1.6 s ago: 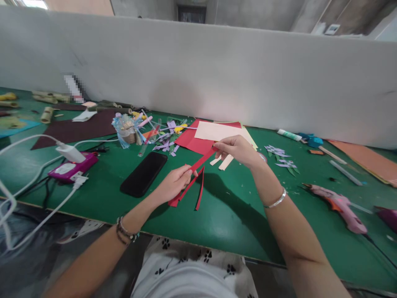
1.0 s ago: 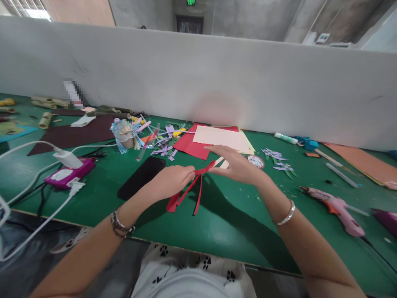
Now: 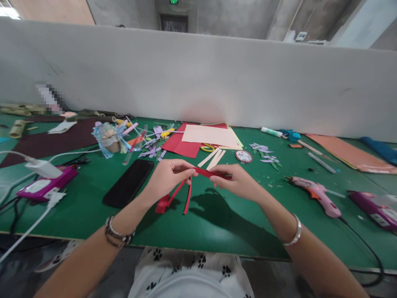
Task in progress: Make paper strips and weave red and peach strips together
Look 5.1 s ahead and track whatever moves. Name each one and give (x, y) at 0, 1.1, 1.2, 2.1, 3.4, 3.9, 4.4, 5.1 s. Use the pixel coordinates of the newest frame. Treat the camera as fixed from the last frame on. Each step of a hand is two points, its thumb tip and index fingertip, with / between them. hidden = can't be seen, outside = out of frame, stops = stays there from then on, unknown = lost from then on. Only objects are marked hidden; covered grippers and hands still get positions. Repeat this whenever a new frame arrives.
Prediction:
folded red paper strip: (205, 173) (209, 166) (210, 165) (209, 163) (226, 172) (225, 207) (213, 206) (217, 195)
left hand: (195, 171)/(195, 174) (190, 162)/(189, 166) (189, 162)/(188, 165) (184, 161)/(182, 166) (215, 183)/(214, 197) (208, 206)/(212, 200) (203, 193)/(209, 191) (209, 193)/(207, 194)
right hand: (209, 178)/(209, 182) (227, 172)/(228, 178) (229, 169)/(231, 176) (236, 162)/(238, 175) (237, 157)/(242, 165) (213, 182)/(216, 186) (206, 175)/(203, 179) (223, 198)/(224, 202)

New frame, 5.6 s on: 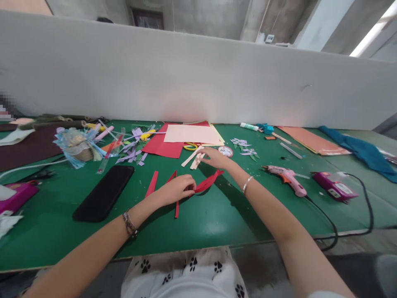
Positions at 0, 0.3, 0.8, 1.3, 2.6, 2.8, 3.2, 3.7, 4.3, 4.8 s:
folded red paper strip: (208, 182) (206, 186) (203, 185) (199, 190) (190, 209) (193, 204) (200, 204) (200, 204) (207, 198) (202, 178)
folded peach paper strip: (190, 157) (186, 157) (186, 147) (218, 150) (207, 180) (204, 178) (216, 183) (214, 183) (212, 177) (217, 185)
left hand: (195, 192)/(193, 194) (193, 195)/(193, 197) (191, 195)/(190, 196) (188, 194)/(191, 196) (198, 195)/(200, 200) (197, 194)/(199, 197) (200, 192)/(200, 194) (197, 190)/(201, 188) (204, 188)/(208, 188) (202, 178)/(196, 188)
right hand: (202, 160)/(195, 155) (192, 158)/(189, 153) (195, 148)/(194, 151) (214, 150)/(217, 152) (213, 183)/(205, 170) (212, 184)/(205, 165) (220, 180)/(216, 164) (220, 182)/(219, 161) (214, 184)/(213, 163) (216, 188)/(215, 165)

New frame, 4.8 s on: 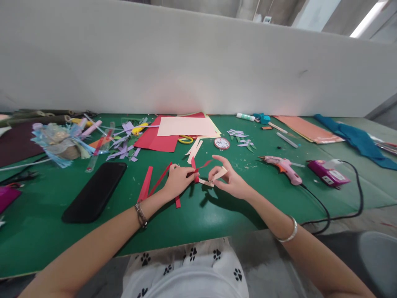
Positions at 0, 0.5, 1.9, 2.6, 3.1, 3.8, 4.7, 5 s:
folded red paper strip: (198, 172) (196, 168) (200, 171) (202, 171) (208, 168) (211, 169) (209, 167) (212, 166)
folded red paper strip: (163, 176) (163, 176) (163, 176) (163, 176) (163, 176) (151, 177) stops
folded peach paper strip: (213, 179) (189, 176) (190, 176) (188, 177) (190, 178) (194, 185) (188, 184) (188, 186)
left hand: (198, 172)/(193, 182) (199, 184)/(197, 184) (199, 193)/(197, 184) (204, 193)/(203, 190) (207, 193)/(207, 190) (159, 181)/(160, 168) (207, 213)/(210, 190) (207, 214)/(209, 190)
right hand: (212, 182)/(211, 158) (203, 180)/(194, 163) (203, 187)/(200, 179) (206, 187)/(206, 187) (208, 188)/(207, 180) (214, 186)/(213, 181) (213, 184)/(208, 182) (212, 183)/(208, 182)

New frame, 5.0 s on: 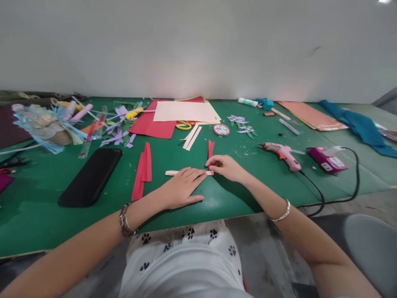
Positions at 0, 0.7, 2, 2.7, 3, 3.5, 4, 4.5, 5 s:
folded red paper strip: (211, 152) (210, 155) (209, 157) (212, 172) (212, 158) (215, 157) (211, 160) (210, 180) (214, 168)
folded peach paper strip: (186, 172) (187, 172) (191, 172) (178, 170) stops
folded peach paper strip: (190, 137) (190, 137) (190, 137) (190, 137) (189, 138) (205, 122) (220, 142) (224, 134) (212, 139)
right hand: (211, 169)/(207, 168) (214, 169)/(214, 164) (213, 167)/(211, 164) (210, 150)/(201, 154) (196, 131)/(189, 133) (219, 120)/(211, 118) (233, 148)/(227, 144) (225, 144)/(222, 141) (219, 146)/(215, 143)

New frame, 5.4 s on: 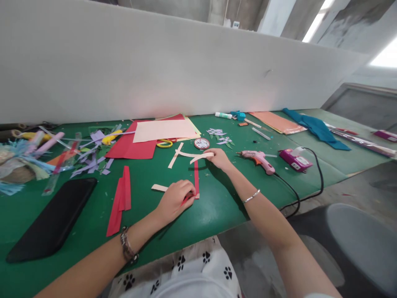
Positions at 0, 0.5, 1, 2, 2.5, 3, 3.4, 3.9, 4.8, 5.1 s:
folded red paper strip: (197, 180) (193, 194) (193, 196) (191, 196) (191, 198) (191, 199) (192, 197) (193, 181) (192, 174) (187, 172)
folded peach paper strip: (161, 188) (161, 191) (161, 190) (160, 189) (159, 189) (159, 190) (159, 190) (158, 191) (157, 195) (184, 197)
folded peach paper strip: (196, 156) (193, 166) (196, 174) (189, 175) (185, 180) (181, 176) (168, 180) (163, 182) (161, 182) (161, 185)
right hand: (208, 159)/(202, 156) (206, 164)/(201, 165) (208, 173)/(200, 173) (204, 178)/(203, 180) (201, 191)/(198, 190) (194, 188)/(195, 190) (196, 189)/(194, 191) (199, 190)/(197, 194) (192, 184)/(196, 184) (192, 185)/(196, 187)

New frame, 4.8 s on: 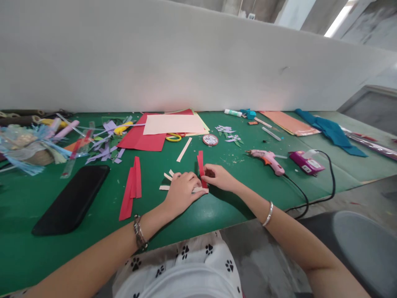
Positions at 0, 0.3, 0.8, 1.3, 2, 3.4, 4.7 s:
folded peach paper strip: (166, 186) (192, 190) (196, 192) (193, 190) (190, 190) (165, 188) (167, 192)
folded peach paper strip: (172, 174) (171, 176) (194, 186) (193, 185) (184, 182) (167, 183) (168, 186)
left hand: (207, 191)/(199, 189) (200, 197)/(200, 190) (189, 194)/(185, 194) (185, 193)/(182, 191) (182, 200)/(186, 193) (201, 194)/(205, 193) (203, 190)/(202, 189)
right hand: (201, 178)/(205, 179) (200, 179)/(204, 181) (203, 180)/(205, 181) (203, 180)/(205, 181) (205, 180)/(205, 179) (205, 179)/(201, 174) (206, 171)/(206, 164)

